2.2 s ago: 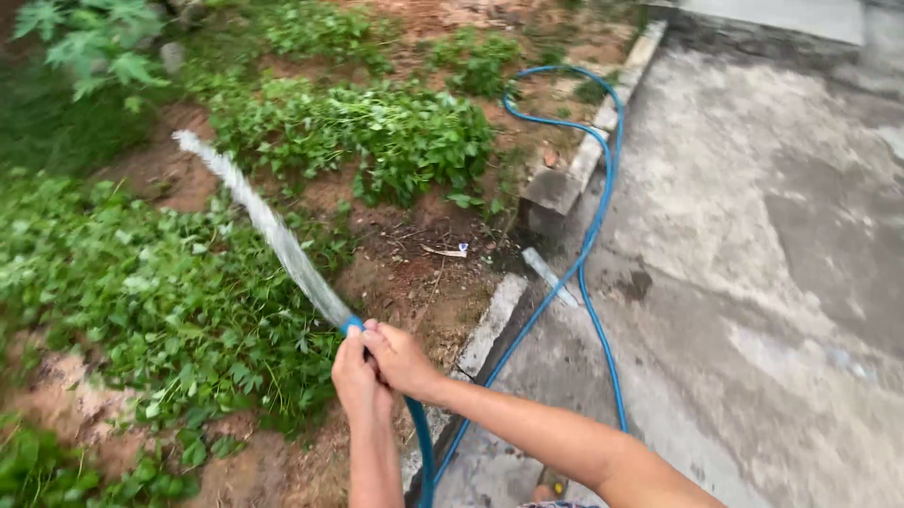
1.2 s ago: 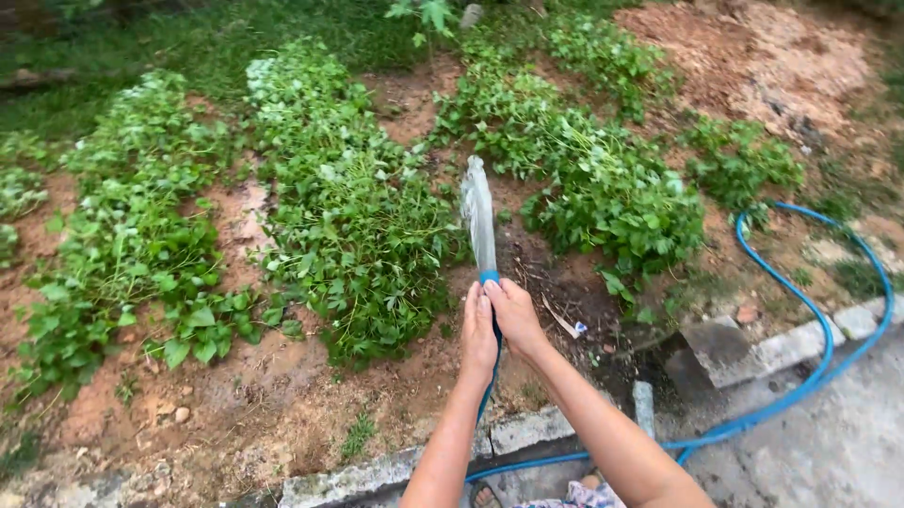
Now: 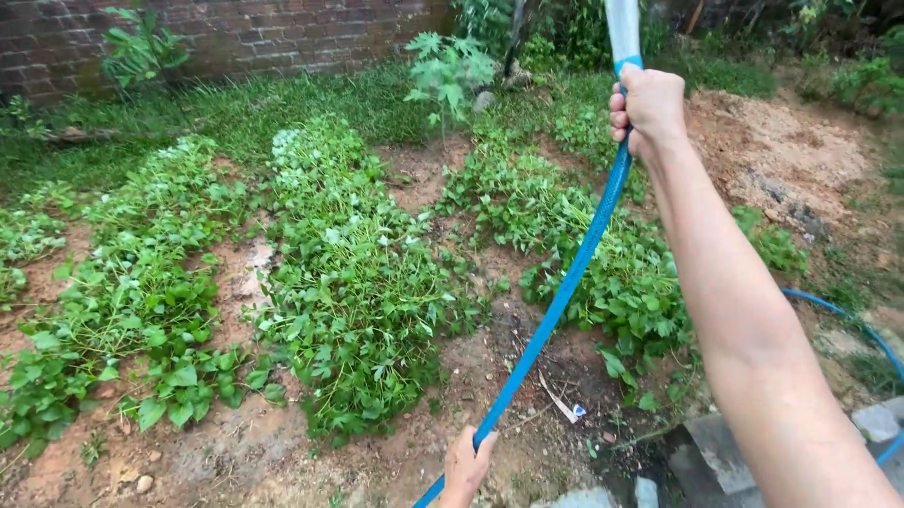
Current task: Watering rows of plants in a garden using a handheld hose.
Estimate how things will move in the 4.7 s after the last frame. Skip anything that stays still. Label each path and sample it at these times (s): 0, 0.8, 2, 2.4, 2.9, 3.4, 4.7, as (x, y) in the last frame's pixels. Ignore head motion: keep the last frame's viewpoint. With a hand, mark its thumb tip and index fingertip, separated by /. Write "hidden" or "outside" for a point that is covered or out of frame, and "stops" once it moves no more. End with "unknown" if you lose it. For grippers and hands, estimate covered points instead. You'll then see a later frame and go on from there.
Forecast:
blue garden hose: (572, 279) (548, 305) (547, 420) (544, 422) (543, 425) (543, 427) (551, 421)
left hand: (494, 434)/(481, 438) (544, 257)/(550, 256) (564, 318)/(570, 326) (563, 320)/(568, 329) (563, 320)/(568, 329) (561, 322)/(566, 331) (568, 319)/(575, 327)
right hand: (629, 67)/(625, 84) (555, 227)/(550, 238) (562, 320)/(550, 326) (561, 322)/(549, 329) (560, 323)/(549, 330) (559, 324)/(548, 332) (569, 322)/(557, 327)

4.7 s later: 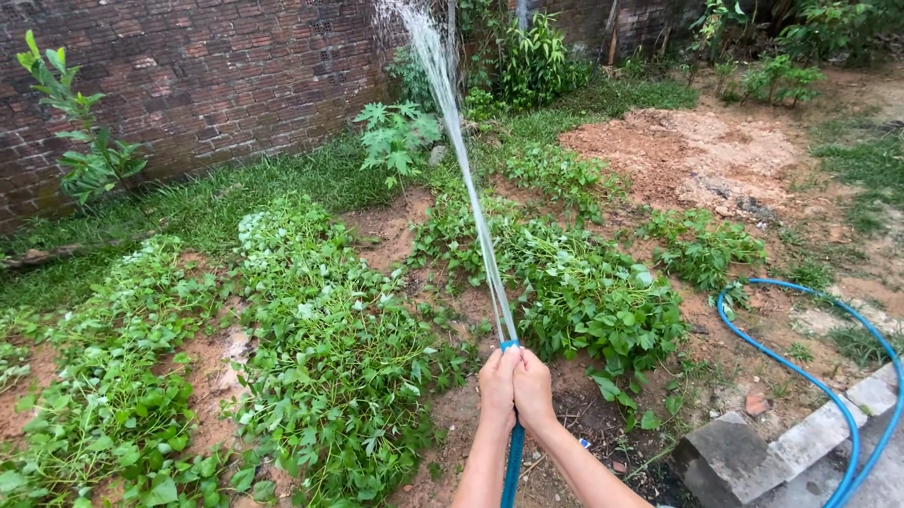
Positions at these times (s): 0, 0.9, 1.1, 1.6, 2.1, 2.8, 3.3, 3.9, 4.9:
blue garden hose: (516, 452) (519, 444) (519, 431) (521, 398) (502, 340) (497, 268) (496, 261) stops
left hand: (511, 349)/(518, 356) (517, 340)/(526, 345) (521, 328)/(527, 336) (524, 299)/(530, 309) (511, 220)/(516, 229) (501, 151)/(509, 160) (499, 153)/(507, 160) stops
right hand: (512, 352)/(503, 359) (519, 342)/(510, 348) (521, 330)/(511, 337) (524, 301)/(515, 307) (512, 222)/(503, 234) (502, 157)/(493, 167) stops

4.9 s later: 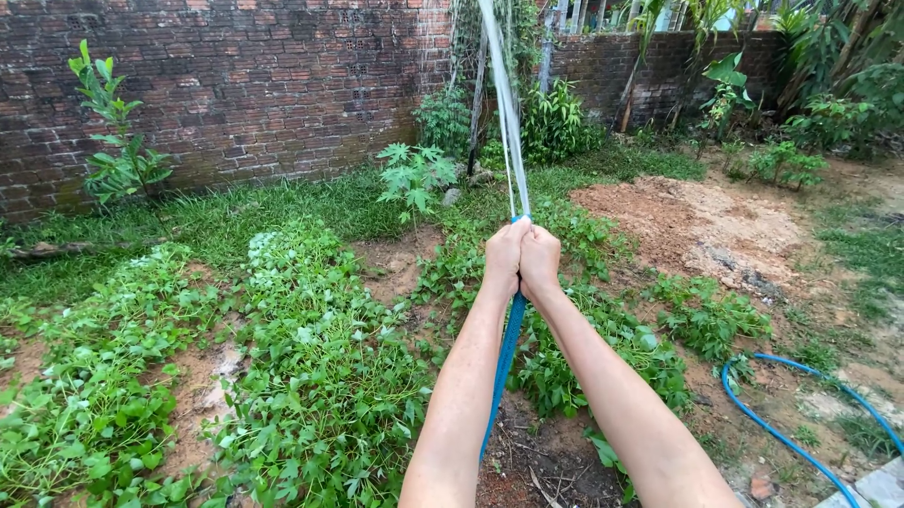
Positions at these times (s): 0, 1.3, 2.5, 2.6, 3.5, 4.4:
blue garden hose: (510, 336) (507, 336) (510, 342) (511, 343) (516, 312) (518, 320)
left hand: (523, 221)/(529, 230) (521, 222)/(528, 230) (522, 227)/(531, 235) (523, 226)/(531, 234) (527, 191)/(535, 201) (525, 208)/(532, 217)
right hand: (523, 226)/(513, 236) (522, 227)/(512, 239) (522, 233)/(515, 245) (523, 232)/(515, 245) (527, 199)/(520, 214) (528, 217)/(520, 232)

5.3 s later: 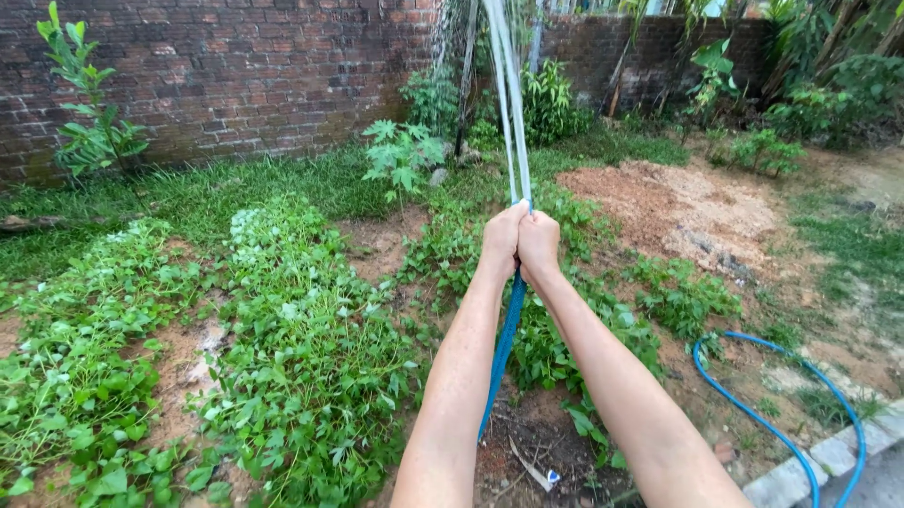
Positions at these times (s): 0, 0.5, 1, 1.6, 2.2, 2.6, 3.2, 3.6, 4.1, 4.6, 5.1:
blue garden hose: (510, 322) (507, 476) outside outside (516, 492) (517, 496) (515, 499) (514, 498) (513, 496) outside outside
left hand: (522, 203)/(529, 211) (516, 383)/(523, 389) (512, 419)/(518, 430) (509, 420)/(514, 433) (524, 376)/(531, 389) (527, 377)/(535, 387) (525, 375)/(532, 387) (524, 376)/(531, 387) (522, 376)/(529, 389) (519, 407)/(523, 420) (521, 426)/(533, 440)
right hand: (521, 210)/(515, 227) (516, 389)/(507, 399) (513, 426)/(503, 433) (510, 424)/(499, 431) (528, 382)/(516, 386) (529, 380)/(516, 386) (527, 380)/(514, 383) (526, 382)/(514, 384) (523, 381)/(511, 385) (518, 412)/(507, 417) (528, 433)/(517, 441)

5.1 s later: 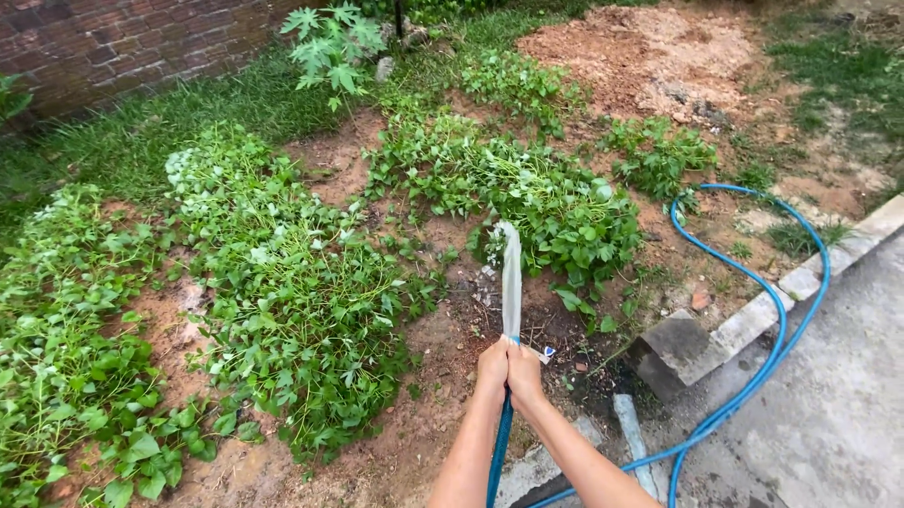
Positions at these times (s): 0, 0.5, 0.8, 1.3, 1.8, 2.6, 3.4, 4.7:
blue garden hose: (503, 429) (507, 428) (506, 432) (508, 426) (526, 427) (485, 422) (464, 411) (465, 416)
left hand: (503, 336)/(517, 347) (510, 338)/(523, 345) (498, 340)/(511, 347) (445, 359)/(463, 355) (458, 370)/(474, 369) (437, 343)/(448, 349) (418, 331)/(429, 333) (417, 334)/(428, 338)
right hand: (511, 342)/(501, 352) (517, 341)/(508, 348) (507, 345)/(498, 355) (454, 356)/(453, 370) (464, 370)/(471, 386) (441, 349)/(434, 361) (423, 336)/(416, 348) (422, 341)/(415, 355)

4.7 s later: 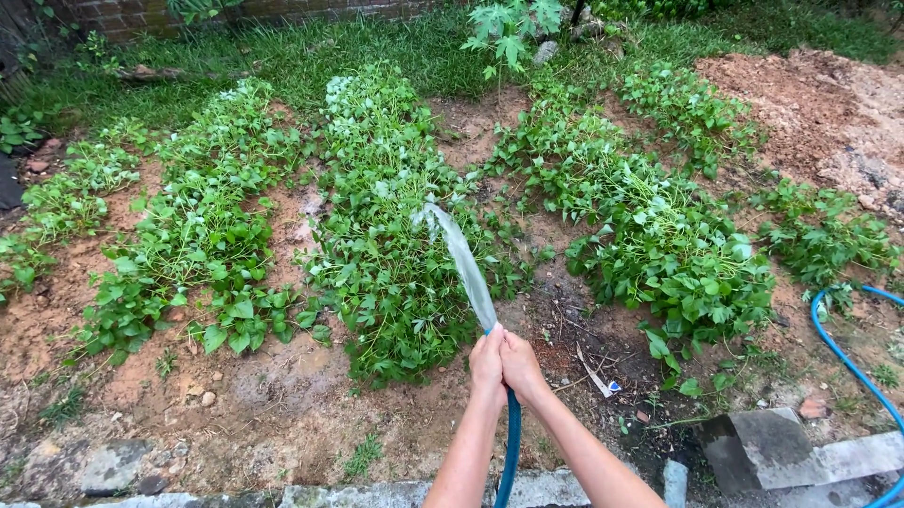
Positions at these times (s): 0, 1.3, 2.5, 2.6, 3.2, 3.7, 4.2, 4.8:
blue garden hose: (513, 423) (518, 428) (516, 432) (515, 433) (498, 432) (490, 444) (489, 450) (477, 444)
left hand: (495, 326)/(504, 334) (498, 329)/(508, 337) (494, 338)/(504, 345) (493, 338)/(503, 344) (444, 342)/(457, 341) (419, 362)/(432, 360) (410, 374)/(424, 370) (425, 355)/(439, 355)
right hand: (497, 334)/(486, 344) (501, 338)/(490, 346) (497, 345)/(486, 354) (496, 346)/(485, 353) (448, 347)/(441, 359) (424, 368)/(421, 381) (415, 379)/(415, 397) (431, 362)/(422, 370)

